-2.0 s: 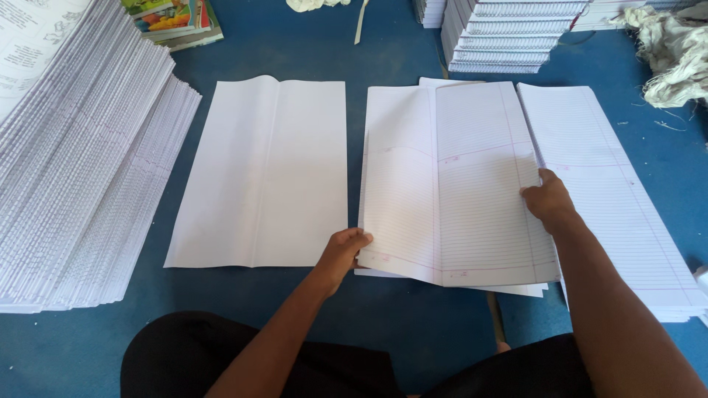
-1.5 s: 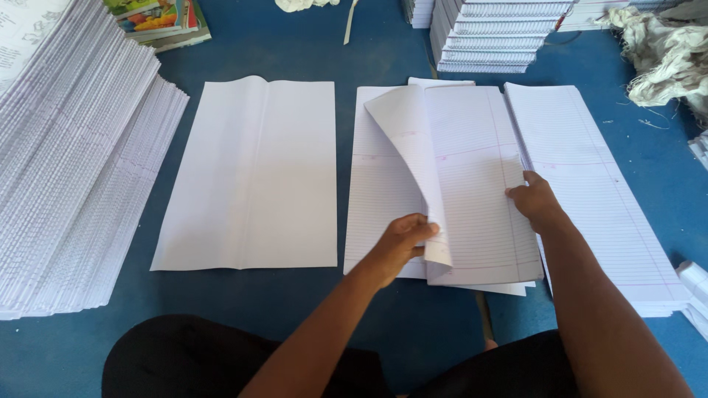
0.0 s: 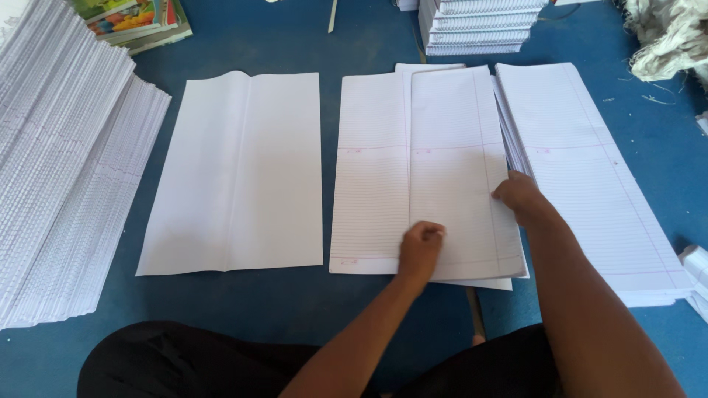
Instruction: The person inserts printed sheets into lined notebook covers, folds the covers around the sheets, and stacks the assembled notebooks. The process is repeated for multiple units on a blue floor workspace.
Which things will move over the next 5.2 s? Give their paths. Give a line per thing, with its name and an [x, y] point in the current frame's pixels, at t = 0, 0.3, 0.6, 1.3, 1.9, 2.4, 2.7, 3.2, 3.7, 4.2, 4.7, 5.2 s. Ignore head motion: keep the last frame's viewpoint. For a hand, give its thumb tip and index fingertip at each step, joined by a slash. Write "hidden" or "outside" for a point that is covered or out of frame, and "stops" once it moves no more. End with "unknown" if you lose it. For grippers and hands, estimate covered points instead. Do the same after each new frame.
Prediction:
folded bundle of lined sheets: [459, 171] [455, 170] [452, 171] [445, 167] [443, 169] [445, 172] [445, 174] [439, 172] [438, 173] [442, 174] [441, 174] [438, 179]
left hand: [443, 232]/[443, 230] [408, 232]/[399, 223] [403, 236]/[402, 232] [408, 225]/[410, 227] [404, 229]/[403, 232] [333, 231]/[336, 229] [241, 221]/[237, 221] [172, 247]/[150, 246] [183, 250]/[152, 244] [182, 246]/[162, 241] [170, 222]/[166, 228] [174, 218]/[169, 225]
right hand: [494, 190]/[495, 181] [488, 188]/[491, 180] [485, 188]/[493, 180] [477, 183]/[485, 182] [470, 194]/[484, 198] [469, 201]/[485, 200] [467, 202]/[483, 202] [463, 201]/[476, 200] stops

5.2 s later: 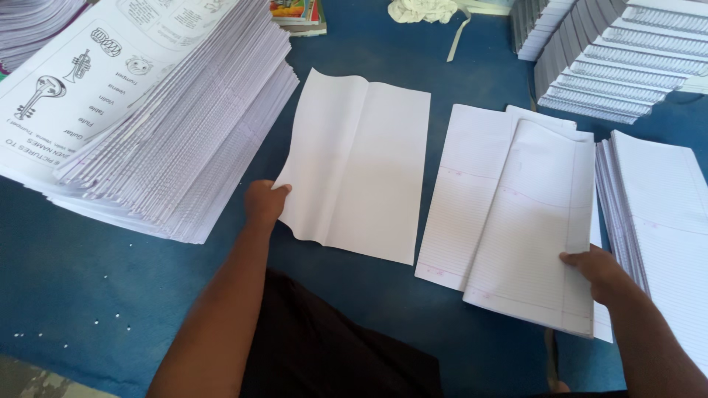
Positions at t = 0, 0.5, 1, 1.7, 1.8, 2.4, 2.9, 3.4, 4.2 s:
folded bundle of lined sheets: [537, 223] [541, 221] [532, 199] [434, 167] [423, 164] [388, 162] [382, 158] [388, 188] hidden
white sheet printed with pictures: [352, 166] [355, 166] [354, 166] [344, 161] [343, 160] [333, 158] [332, 146] [360, 141] [390, 169]
left hand: [289, 187]/[281, 191] [297, 187]/[283, 191] [299, 185]/[287, 194] [302, 181]/[292, 183] [299, 181]/[294, 177] [302, 173]/[304, 170] [313, 171]/[315, 173] [348, 177]/[350, 181] [388, 202]/[384, 218]
right hand: [561, 251]/[571, 253] [569, 247]/[579, 243] [558, 228]/[570, 223] [457, 190]/[463, 181] [447, 186]/[452, 178] [412, 179]/[418, 172] [404, 177]/[411, 170] [402, 186]/[409, 177] [419, 168]/[404, 182]

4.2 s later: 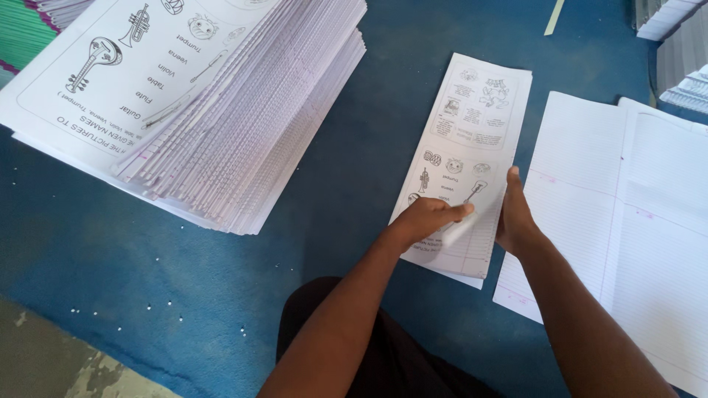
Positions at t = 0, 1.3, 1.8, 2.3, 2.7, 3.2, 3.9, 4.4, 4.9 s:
white sheet printed with pictures: [465, 166] [476, 163] [485, 172] [522, 179] [567, 137] [641, 136] [659, 155] [650, 159] [643, 151]
left hand: [469, 212]/[455, 226] [433, 196]/[440, 199] [441, 212]/[443, 217] [454, 204]/[459, 202] [507, 124]/[511, 124] [566, 156]/[577, 135] [560, 180]/[565, 165] [523, 202]/[525, 195] [521, 216]/[525, 208]
right hand: [509, 173]/[481, 185] [508, 194]/[508, 203] [524, 209]/[519, 203] [567, 241]/[560, 226] [602, 235]/[593, 215] [635, 222]/[638, 200] [653, 220]/[664, 192] [649, 218]/[653, 194] [642, 219]/[644, 196]

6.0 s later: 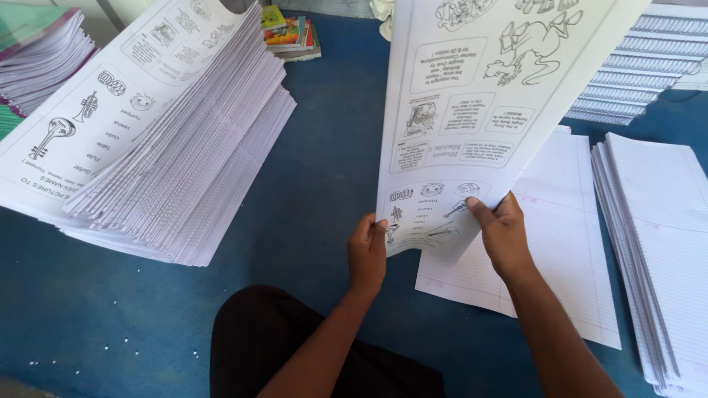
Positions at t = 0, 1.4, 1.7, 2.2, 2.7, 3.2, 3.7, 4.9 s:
white sheet printed with pictures: [465, 149] [423, 112] [381, 94] [256, 52] [137, 40] [86, 64] [107, 89] [109, 81]
left hand: [384, 221]/[388, 218] [351, 178]/[353, 177] [312, 144]/[308, 146] [197, 85]/[199, 81] [65, 55]/[70, 39] [14, 81]/[0, 63] [59, 103]/[49, 95] [63, 114]/[33, 67]
right hand: [471, 200]/[476, 186] [441, 203]/[441, 203] [403, 180]/[401, 167] [299, 132]/[295, 123] [168, 94]/[176, 97] [100, 103]/[116, 111] [134, 122]/[152, 125] [161, 137]/[208, 104]

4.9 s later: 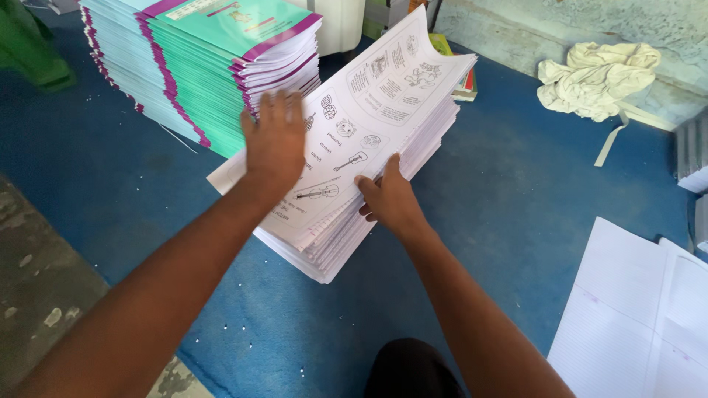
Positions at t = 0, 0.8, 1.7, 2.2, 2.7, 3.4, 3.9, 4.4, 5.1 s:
left hand: [289, 135]/[291, 94] [342, 174]/[346, 154] [269, 184]/[255, 163] [240, 181]/[265, 167] [245, 174]/[268, 160] [275, 179]/[279, 175] [262, 206]/[258, 199] [273, 239]/[256, 216] [259, 244]/[256, 225]
right hand: [360, 178]/[402, 155] [357, 177]/[398, 154] [446, 274]/[469, 256] [444, 272]/[463, 256] [378, 164]/[382, 173] [336, 189]/[387, 172] [373, 210]/[398, 191] [454, 288]/[474, 267] [502, 329]/[515, 307]

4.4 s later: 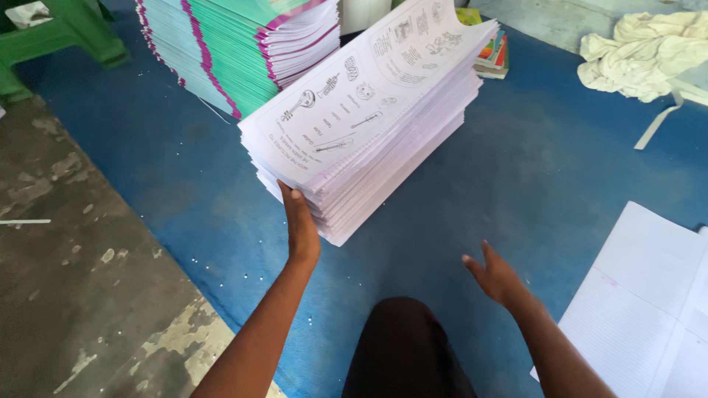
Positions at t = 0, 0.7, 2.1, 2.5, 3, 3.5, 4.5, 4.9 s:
open lined double sheet: [642, 310] [642, 310] outside outside outside [654, 322] [611, 304] [611, 303]
left hand: [294, 191]/[280, 176] [281, 196]/[281, 184] [561, 351]/[538, 339] [578, 357]/[560, 358] [557, 334]/[561, 339] [509, 288]/[510, 289] [474, 283]/[476, 284] [475, 288]/[477, 290]
right hand: [466, 259]/[488, 241] [511, 299]/[527, 281] outside outside outside outside outside outside

